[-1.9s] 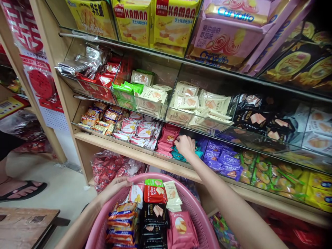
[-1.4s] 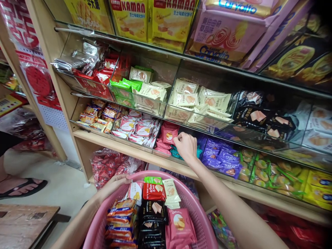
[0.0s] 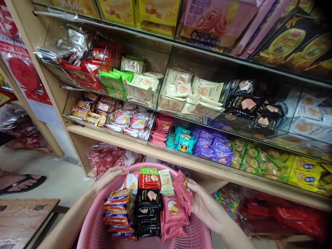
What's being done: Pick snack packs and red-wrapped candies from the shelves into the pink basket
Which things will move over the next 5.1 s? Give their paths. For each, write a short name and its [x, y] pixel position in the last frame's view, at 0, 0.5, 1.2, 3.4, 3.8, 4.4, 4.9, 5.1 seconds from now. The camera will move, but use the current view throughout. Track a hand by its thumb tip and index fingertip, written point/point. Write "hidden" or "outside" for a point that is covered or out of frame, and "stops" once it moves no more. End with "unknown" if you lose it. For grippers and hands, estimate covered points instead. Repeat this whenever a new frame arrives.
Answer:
pink plastic basket: [147, 216] [147, 220] [146, 220] [149, 197] [148, 198] [150, 203] [149, 207] [147, 212]
pink snack pack: [183, 192] [186, 198] [180, 206] [177, 204] stops
bunch of purple snack packs: [222, 152] [222, 152] [222, 152] [222, 152] [222, 150] [222, 152] [229, 152] [238, 157]
right hand: [187, 185]/[183, 179] [187, 191]/[181, 180] [173, 195]/[171, 193] [223, 156]/[229, 140] [219, 157]/[224, 140] [220, 158]/[225, 147] [225, 157]/[232, 142] [233, 164]/[242, 145]

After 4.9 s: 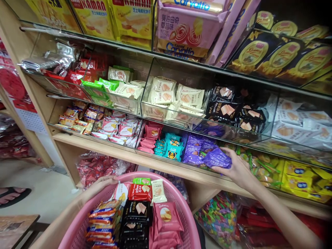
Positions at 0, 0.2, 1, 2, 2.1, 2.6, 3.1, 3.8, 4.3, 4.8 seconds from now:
pink plastic basket: [132, 223] [130, 228] outside outside outside outside stops
bunch of purple snack packs: [217, 159] [225, 165] outside outside outside outside outside outside outside outside
left hand: [120, 180]/[119, 181] [120, 180]/[120, 182] [114, 185]/[114, 187] stops
right hand: [214, 165]/[220, 149] [220, 172]/[229, 152] outside/[118, 248] outside outside outside outside outside outside outside

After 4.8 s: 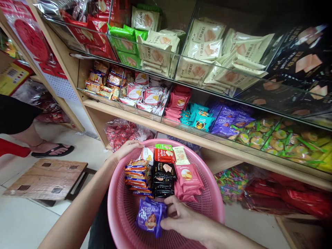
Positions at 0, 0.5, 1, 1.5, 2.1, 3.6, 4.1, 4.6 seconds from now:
bunch of purple snack packs: [151, 216] [145, 210] [143, 207] [144, 206] [143, 204] [144, 205] [141, 203] [139, 199]
right hand: [163, 228]/[161, 208] [151, 224]/[150, 201] [148, 232]/[146, 203] [160, 231]/[157, 198] [154, 222]/[150, 194] [152, 208]/[154, 214] [134, 216]/[137, 204] [139, 217]/[139, 199]

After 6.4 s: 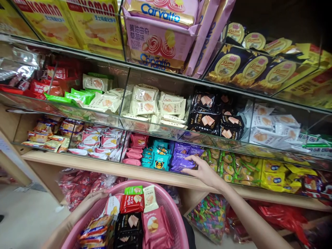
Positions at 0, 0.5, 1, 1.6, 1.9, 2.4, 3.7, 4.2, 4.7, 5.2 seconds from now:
pink plastic basket: [127, 227] [127, 230] outside outside [122, 248] [122, 236] [125, 225] [126, 228] [125, 230] [127, 242]
purple snack pack: [183, 160] [186, 162] outside outside outside outside stops
small stack of purple snack packs: hidden hidden hidden hidden [181, 151] [181, 151] [182, 150] [186, 151] [194, 153] [178, 173]
right hand: [184, 169]/[185, 161] [190, 165]/[190, 161] outside/[113, 238] outside outside [161, 179]/[159, 170] [183, 153]/[184, 146] [189, 156]/[192, 149] [192, 157]/[199, 152] [174, 180]/[182, 170]

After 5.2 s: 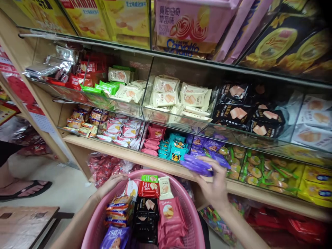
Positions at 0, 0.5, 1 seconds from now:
pink plastic basket: [144, 220] [145, 227] [144, 231]
small stack of purple snack packs: [197, 165] [112, 237] [105, 243]
right hand: [193, 173]/[202, 163] outside/[118, 223] outside/[109, 229]

